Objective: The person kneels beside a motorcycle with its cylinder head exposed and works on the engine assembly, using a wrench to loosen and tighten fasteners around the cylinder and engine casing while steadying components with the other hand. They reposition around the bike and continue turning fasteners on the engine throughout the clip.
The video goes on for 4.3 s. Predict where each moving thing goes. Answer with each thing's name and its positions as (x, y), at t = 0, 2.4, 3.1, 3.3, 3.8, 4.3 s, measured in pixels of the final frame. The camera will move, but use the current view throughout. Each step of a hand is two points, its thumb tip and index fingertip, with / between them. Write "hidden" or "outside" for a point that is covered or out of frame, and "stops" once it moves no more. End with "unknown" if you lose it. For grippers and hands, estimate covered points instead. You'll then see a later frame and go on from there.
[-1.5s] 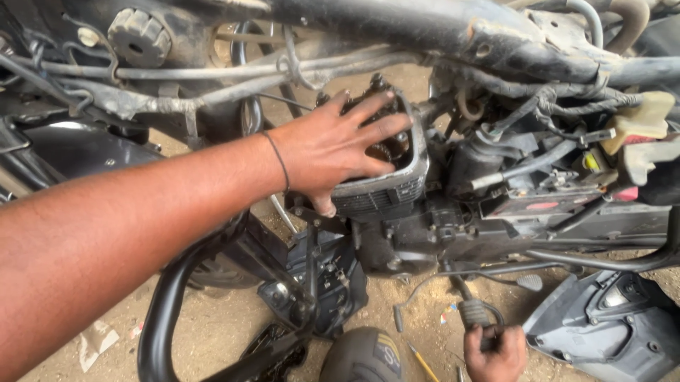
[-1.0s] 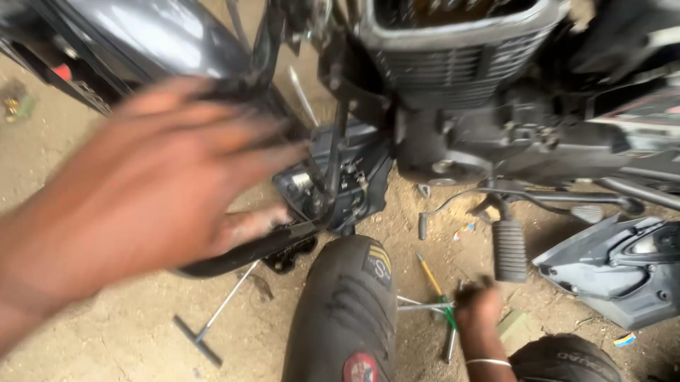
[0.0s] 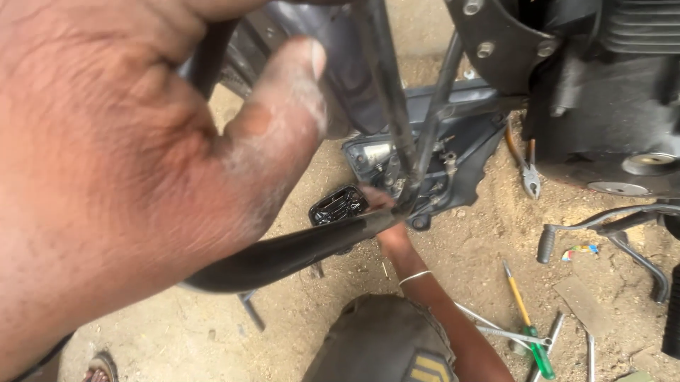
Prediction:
silver combination wrench: (512, 335) (420, 319) hidden hidden hidden hidden
left hand: (308, 58)/(325, 23) outside (131, 237)/(34, 164) outside outside outside
right hand: (367, 200)/(361, 192) (437, 328)/(445, 321) outside unknown

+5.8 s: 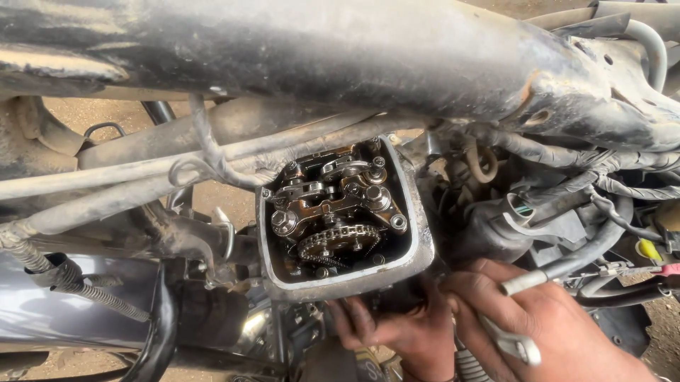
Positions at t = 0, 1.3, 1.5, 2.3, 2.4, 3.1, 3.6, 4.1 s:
left hand: (429, 268)/(346, 294) (416, 267)/(354, 292) (425, 294)/(366, 310) (411, 333)/(409, 312) (402, 333)/(401, 313) (433, 309)/(437, 289) (392, 306)/(443, 278) (331, 325)/(423, 260)
right hand: (465, 319)/(452, 291) (425, 369)/(422, 356) unknown

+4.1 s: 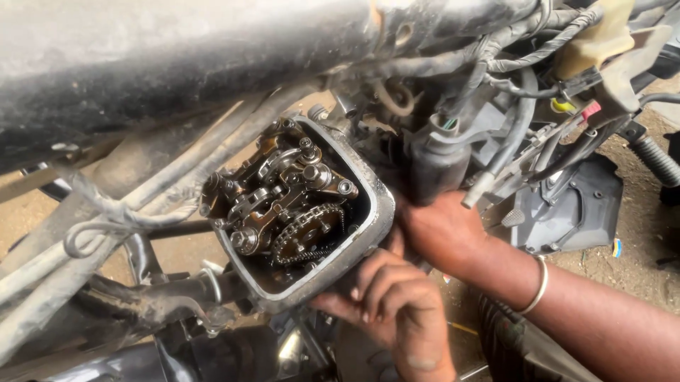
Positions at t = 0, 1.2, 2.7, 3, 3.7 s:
silver combination wrench: hidden hidden (519, 318) (509, 324) (425, 378)
left hand: (315, 305)/(371, 214) (311, 295)/(348, 277) unknown
right hand: (405, 221)/(391, 184) (395, 208)/(374, 174) (525, 335)/(520, 313) (515, 326)/(508, 313) (367, 335)/(368, 320)

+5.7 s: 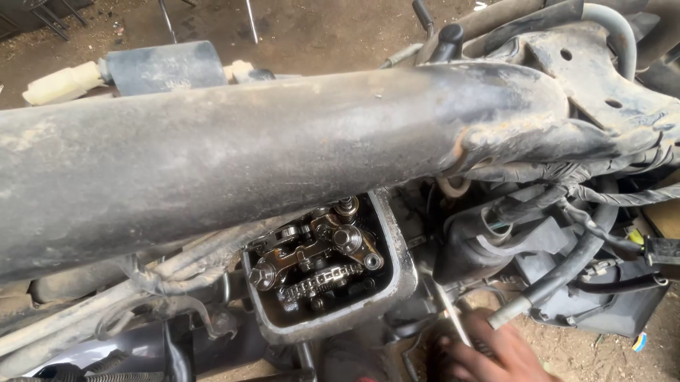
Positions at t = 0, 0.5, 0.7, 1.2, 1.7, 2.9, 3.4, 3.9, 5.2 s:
silver combination wrench: (452, 315) (493, 346) (481, 353) (456, 332) (511, 372) (488, 310) (473, 337) (478, 348) (459, 336)
right hand: (447, 357)/(454, 339) (456, 317)/(458, 289) (434, 324)/(442, 284) (444, 354)/(444, 328) (475, 340)/(467, 309) (523, 340)/(509, 327) (431, 301)/(436, 282) (444, 305)/(443, 296) (439, 327)/(458, 326)

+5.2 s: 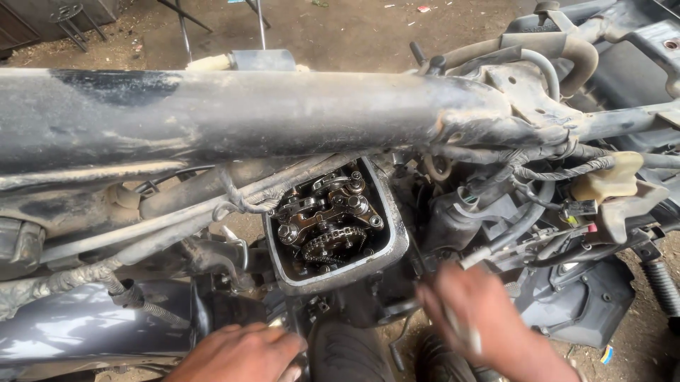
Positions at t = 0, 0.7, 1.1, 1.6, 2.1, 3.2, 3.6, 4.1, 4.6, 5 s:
silver combination wrench: (443, 308) (488, 310) (436, 263) (474, 326) (412, 249) (413, 242) (416, 243) (414, 245) (418, 248) (421, 252)
left hand: (297, 373)/(287, 354) outside/(287, 351) (288, 378)/(287, 347) (290, 374)/(287, 341) outside (411, 309)/(415, 290) (392, 288)/(418, 275) (367, 289)/(412, 267) (368, 299)/(411, 271) (373, 300)/(417, 287)
right hand: (426, 300)/(442, 300) (453, 294)/(452, 284) (413, 262)/(425, 246) (468, 379)/(466, 337) (422, 266)/(417, 246) (419, 256)/(422, 256) (415, 258)/(420, 257) (418, 260)/(424, 258) (420, 256)/(418, 241) (424, 269)/(428, 255)

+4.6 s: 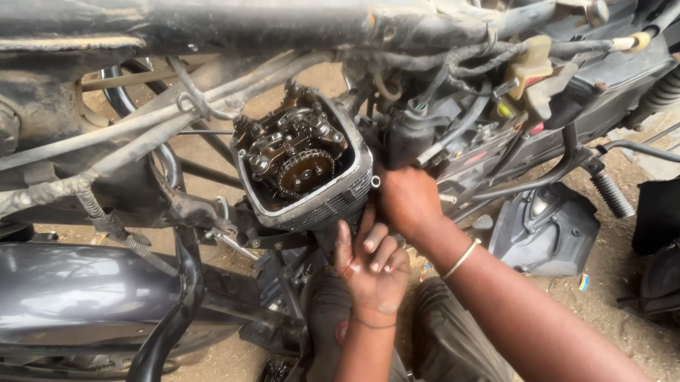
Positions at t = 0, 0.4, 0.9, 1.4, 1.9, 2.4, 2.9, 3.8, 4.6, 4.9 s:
silver combination wrench: (379, 183) (383, 185) (405, 205) (398, 188) (399, 194) (392, 192) (393, 190) (388, 195) (409, 206) hidden
left hand: (337, 225)/(373, 197) (340, 223)/(375, 201) (359, 220)/(383, 195) (361, 219)/(374, 231) (359, 219)/(372, 242) (360, 219)/(372, 241) (364, 219)/(375, 227) (357, 224)/(375, 220) (352, 223)/(386, 204) (359, 226)/(376, 198)
right hand: (382, 188)/(379, 176) (387, 199)/(389, 189) (411, 217)/(398, 187) (391, 197)/(402, 211) (389, 204)/(401, 221) (385, 202)/(403, 212) (384, 200)/(392, 196) (381, 204)/(386, 191) (393, 215)/(410, 217) (609, 242)/(546, 200)

